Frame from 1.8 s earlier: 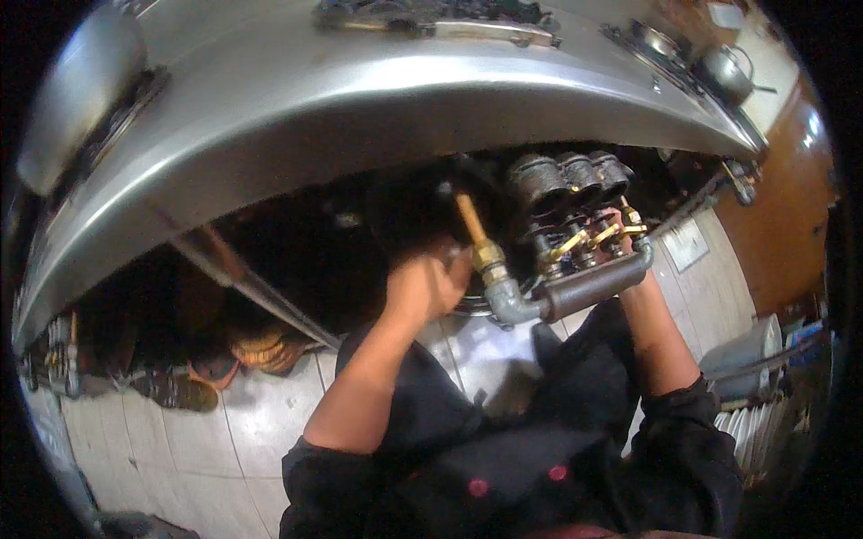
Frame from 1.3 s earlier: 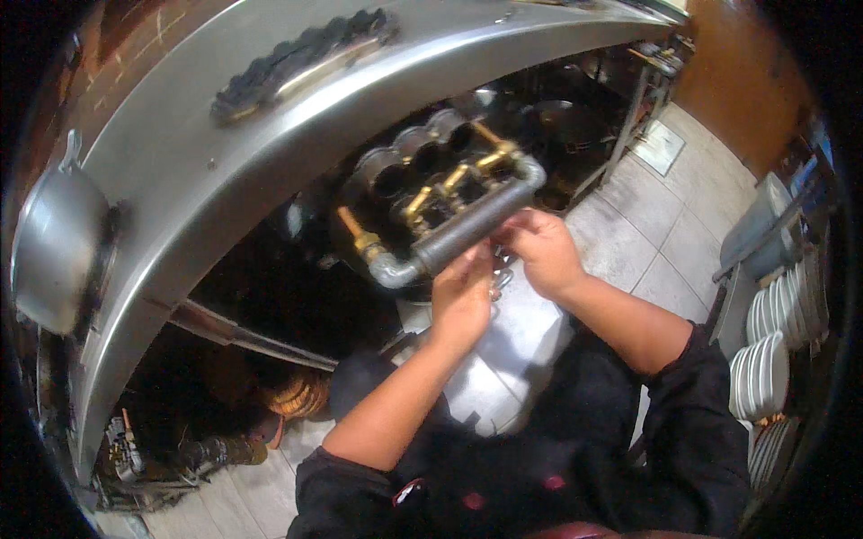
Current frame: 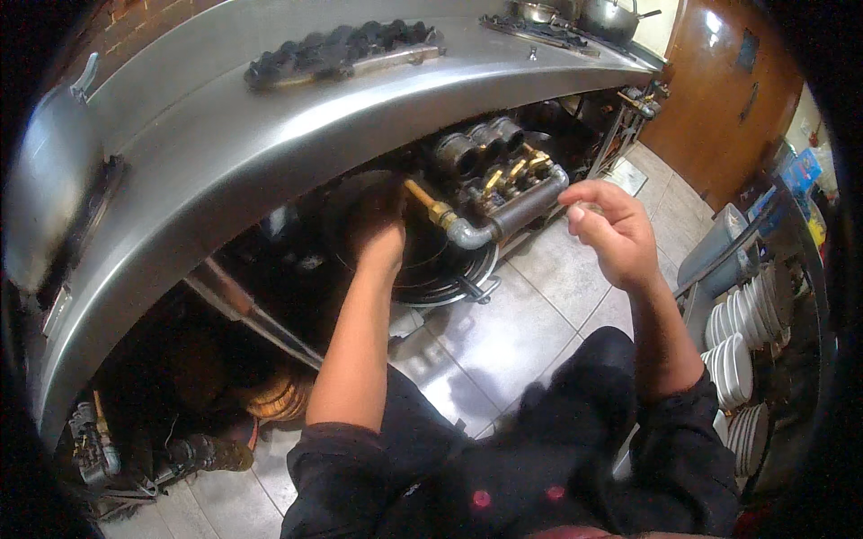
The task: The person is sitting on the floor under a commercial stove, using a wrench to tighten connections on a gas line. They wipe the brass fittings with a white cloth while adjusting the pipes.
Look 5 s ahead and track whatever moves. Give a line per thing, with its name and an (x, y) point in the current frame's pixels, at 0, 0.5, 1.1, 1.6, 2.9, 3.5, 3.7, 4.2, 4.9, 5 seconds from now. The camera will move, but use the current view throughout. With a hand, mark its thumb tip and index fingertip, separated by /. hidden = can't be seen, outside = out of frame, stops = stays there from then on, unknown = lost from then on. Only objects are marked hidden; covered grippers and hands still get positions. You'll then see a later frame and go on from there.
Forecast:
small crumpled white cloth: (591, 210) (549, 252) (510, 289) (510, 287) hidden hidden hidden hidden hidden hidden
left hand: (396, 190)/(392, 183) (455, 240)/(458, 244) (456, 245)/(460, 239) (451, 252)/(458, 235) (460, 236)/(457, 234) stops
right hand: (576, 211)/(567, 207) (506, 289)/(504, 286) (489, 293)/(494, 278) (488, 289)/(492, 273) (485, 286)/(486, 276) stops

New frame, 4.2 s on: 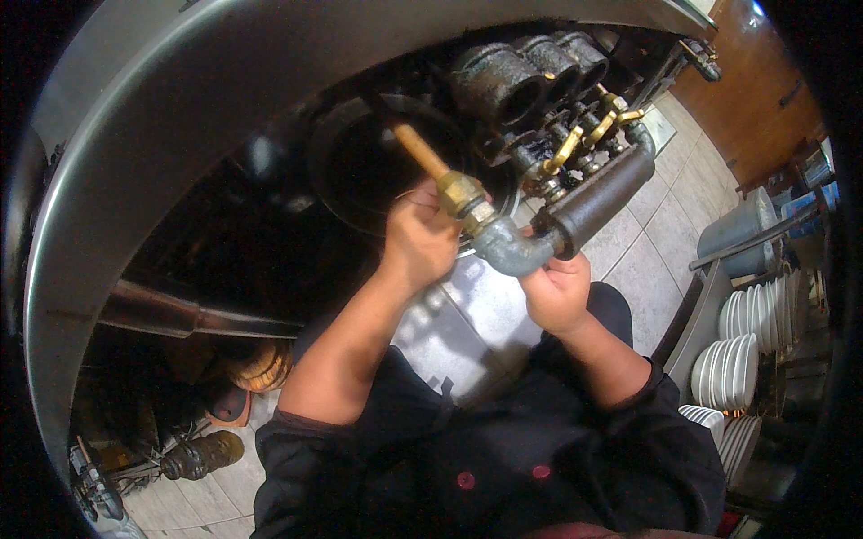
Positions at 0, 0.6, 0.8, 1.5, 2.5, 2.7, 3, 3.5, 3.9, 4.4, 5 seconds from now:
brass valve lever: (566, 148) (566, 148) (566, 148) (566, 148) (566, 148) (566, 148) (597, 158) hidden hidden hidden hidden
left hand: (473, 192)/(476, 190) (472, 194)/(474, 191) (473, 194)/(475, 193) (472, 193)/(474, 191) (416, 146)/(422, 134) (425, 97)/(420, 80) (498, 112)/(496, 98) (511, 130)/(506, 107) (427, 92)/(437, 83) (445, 95)/(443, 76) (435, 93)/(459, 80)
right hand: (514, 257)/(511, 246) (514, 257)/(510, 246) (512, 258)/(508, 245) (515, 256)/(512, 244) (640, 256)/(642, 243) (620, 182)/(633, 128) (586, 172)/(602, 139) (577, 171)/(615, 180) (565, 177)/(598, 191) stops

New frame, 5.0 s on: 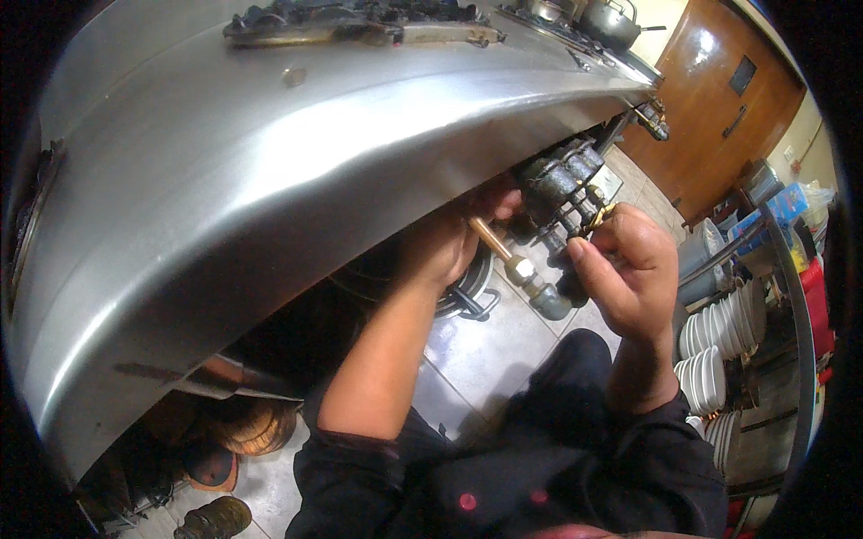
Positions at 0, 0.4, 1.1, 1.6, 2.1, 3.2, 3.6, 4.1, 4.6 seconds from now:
small crumpled white cloth: hidden hidden hidden hidden hidden (574, 272) (554, 269) (579, 262) (632, 273)
left hand: (480, 180)/(491, 169) (510, 215)/(520, 200) (504, 201)/(502, 177) (515, 204)/(509, 187) (518, 207)/(518, 194) (484, 241)/(489, 238) (529, 268)/(528, 270) (523, 257)/(522, 254) (467, 194)/(450, 186)
right hand: (579, 248)/(599, 254) (577, 248)/(598, 255) (579, 248)/(598, 255) (580, 249)/(598, 255) (579, 246)/(598, 255) (576, 272)/(574, 253) (553, 274)/(547, 249) (580, 261)/(572, 252) (624, 287)/(637, 257)

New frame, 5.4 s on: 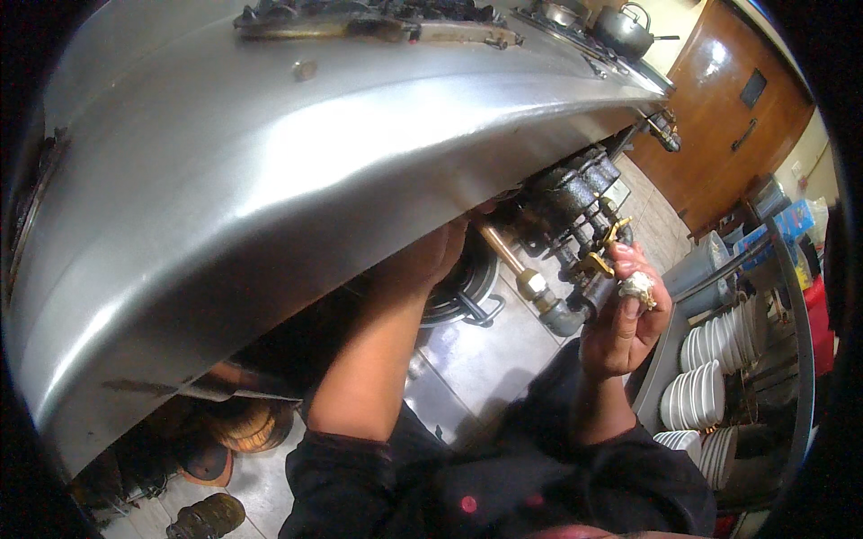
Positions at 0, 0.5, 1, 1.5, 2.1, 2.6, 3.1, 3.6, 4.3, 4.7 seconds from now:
left hand: (442, 168)/(468, 161) (462, 166)/(486, 166) (466, 170)/(491, 168) (464, 171)/(487, 168) (463, 171)/(489, 167) (523, 229)/(529, 210) (519, 218)/(517, 193) (516, 225)/(513, 193) (521, 219)/(509, 190) (523, 224)/(523, 197)

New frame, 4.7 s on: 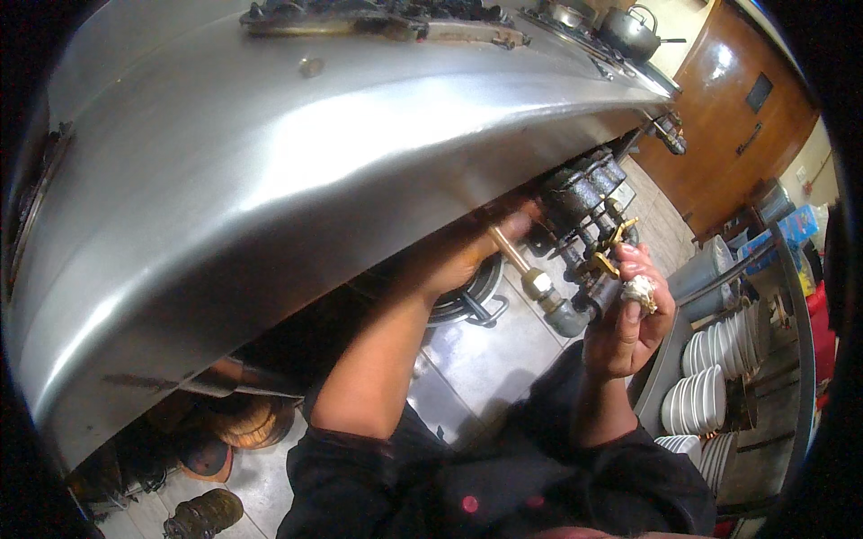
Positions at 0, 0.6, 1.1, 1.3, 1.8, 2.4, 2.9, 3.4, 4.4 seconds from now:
small crumpled white cloth: (639, 292) (640, 290) (642, 291) (639, 292) (626, 270) (570, 288) (598, 281) (580, 296) (579, 294)
left hand: (527, 225)/(528, 198) (484, 188)/(477, 174) (463, 180)/(503, 172) (465, 192)/(502, 179) (502, 240)/(509, 234) (553, 282)/(554, 275) (523, 259)/(528, 257) (522, 265)/(531, 258) (528, 268)/(533, 258)
right hand: (631, 308)/(641, 278) (634, 306)/(641, 274) (632, 306)/(640, 275) (630, 305)/(641, 277) (626, 279)/(625, 259) (562, 286)/(552, 272) (595, 276)/(585, 272) (571, 290)/(561, 282) (577, 289)/(566, 287)

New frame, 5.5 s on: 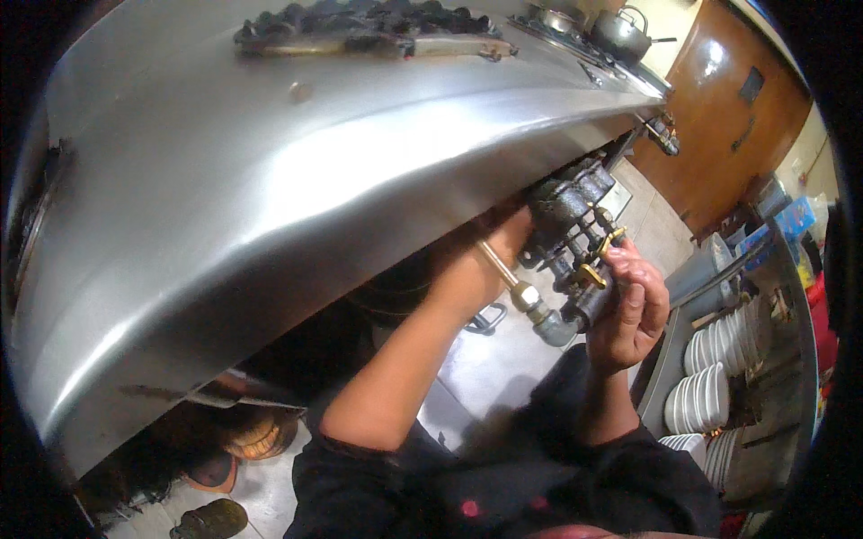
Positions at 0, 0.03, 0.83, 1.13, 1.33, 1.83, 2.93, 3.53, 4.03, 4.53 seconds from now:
left hand: (510, 240)/(532, 205) (513, 238)/(534, 203) (487, 199)/(489, 199) (449, 188)/(480, 188) (450, 181)/(481, 178) (455, 185)/(485, 185) (508, 227)/(515, 205) (517, 237)/(517, 212) (508, 237)/(512, 202) (523, 238)/(525, 205)

